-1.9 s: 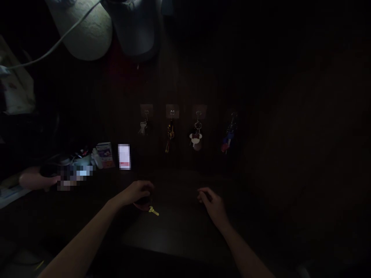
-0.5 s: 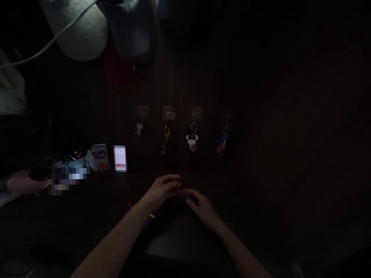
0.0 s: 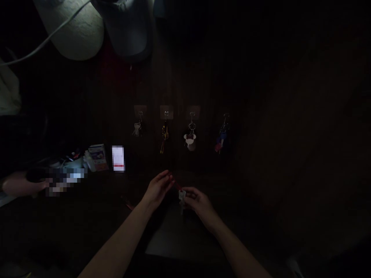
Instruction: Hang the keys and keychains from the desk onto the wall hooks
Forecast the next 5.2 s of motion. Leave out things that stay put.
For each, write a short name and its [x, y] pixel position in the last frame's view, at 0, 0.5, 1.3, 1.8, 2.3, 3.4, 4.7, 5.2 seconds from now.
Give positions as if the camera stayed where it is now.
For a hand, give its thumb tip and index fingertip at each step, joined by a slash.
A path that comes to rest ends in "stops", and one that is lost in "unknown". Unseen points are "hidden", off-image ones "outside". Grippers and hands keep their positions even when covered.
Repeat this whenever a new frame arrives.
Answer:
silver key on red cord: [181, 195] [182, 196] [178, 200] [176, 192] [169, 173] [166, 134] stops
left hand: [169, 177]/[168, 172] [174, 191]/[179, 187] [174, 189]/[175, 192] [167, 176]/[167, 171] [169, 156]/[170, 154] [168, 119]/[170, 118] [161, 127]/[169, 120] [150, 142]/[155, 131]
right hand: [183, 198]/[182, 191] [182, 194]/[185, 187] [178, 198]/[180, 194] [179, 193]/[180, 190] [177, 195]/[175, 186] [193, 192]/[191, 192] [191, 196]/[189, 196] [191, 197]/[189, 197]

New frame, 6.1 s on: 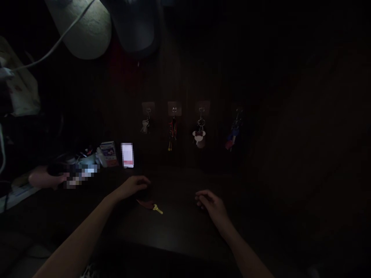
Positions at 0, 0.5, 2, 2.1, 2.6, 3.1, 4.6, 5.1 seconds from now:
yellow key on reddish-brown strap: [151, 206] [153, 207] [189, 192] [188, 193] [185, 191] [182, 187] [175, 134] [173, 134]
left hand: [148, 186]/[150, 185] [151, 210]/[155, 203] [185, 191]/[185, 193] [182, 197]/[182, 193] [167, 187]/[167, 190] [164, 177]/[162, 176] [178, 116]/[177, 115] [177, 116]/[176, 115]
right hand: [197, 194]/[197, 195] [198, 194]/[196, 195] [199, 193]/[198, 192] [199, 192]/[198, 193] [202, 191]/[199, 190] [198, 196]/[195, 195] [195, 201]/[189, 201] [195, 201]/[189, 202]

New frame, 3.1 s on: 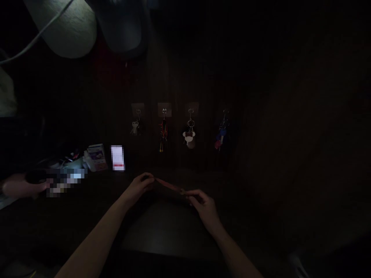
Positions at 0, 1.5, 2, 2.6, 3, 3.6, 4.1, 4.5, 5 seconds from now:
yellow key on reddish-brown strap: [173, 188] [164, 135] stops
left hand: [155, 179]/[153, 178] [168, 117]/[167, 116] [167, 118]/[166, 116] [166, 120]/[164, 120] [166, 133]/[161, 126] [172, 186]/[173, 186] [167, 206]/[169, 209] [169, 214]/[172, 217] [171, 219]/[175, 223]
right hand: [188, 195]/[186, 195] [186, 201]/[180, 201] [186, 201]/[180, 202] [186, 201]/[180, 203] [185, 201]/[180, 202] [185, 201]/[180, 202] [185, 198]/[182, 201] [192, 197]/[188, 200] [189, 206]/[186, 209]

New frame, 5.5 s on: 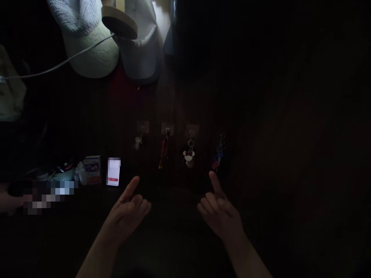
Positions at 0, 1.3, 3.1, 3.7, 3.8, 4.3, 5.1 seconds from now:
small bunch of round-headed silver keys: [138, 141] [138, 140] hidden [129, 208] stops
left hand: [133, 202]/[138, 179] [145, 142]/[132, 134] unknown
right hand: [215, 198]/[208, 174] [190, 217]/[185, 217] [192, 216]/[187, 217] [192, 215]/[186, 217] [192, 216]/[186, 217] [192, 216]/[186, 216] [195, 197]/[188, 194]

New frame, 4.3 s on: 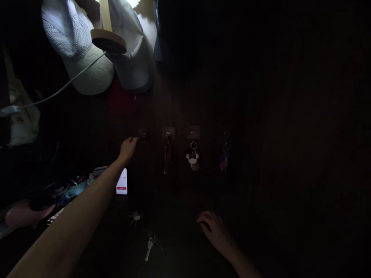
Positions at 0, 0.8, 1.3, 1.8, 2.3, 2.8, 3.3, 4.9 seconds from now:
yellow key on reddish-brown strap: [167, 157] [166, 152] [166, 152] [155, 138] hidden hidden hidden hidden
brass keys with dark cord: hidden [167, 151] [167, 151] [157, 140] hidden hidden hidden [160, 202]
keychain with white mouse-shaped charm and gray fob: [192, 160] [192, 160] [192, 160] [192, 160] [193, 160] [192, 156] hidden [185, 226]
left hand: [140, 143]/[141, 148] [170, 158]/[166, 156] [169, 162]/[167, 155] [163, 145]/[162, 148] [177, 186]/[178, 179] [196, 157]/[185, 149] unknown
right hand: [203, 224]/[197, 224] [202, 203]/[195, 200] [178, 144]/[168, 138] [181, 146]/[169, 139] [198, 161]/[202, 154] [200, 147]/[191, 153] [205, 139]/[198, 144] [221, 153]/[225, 150]

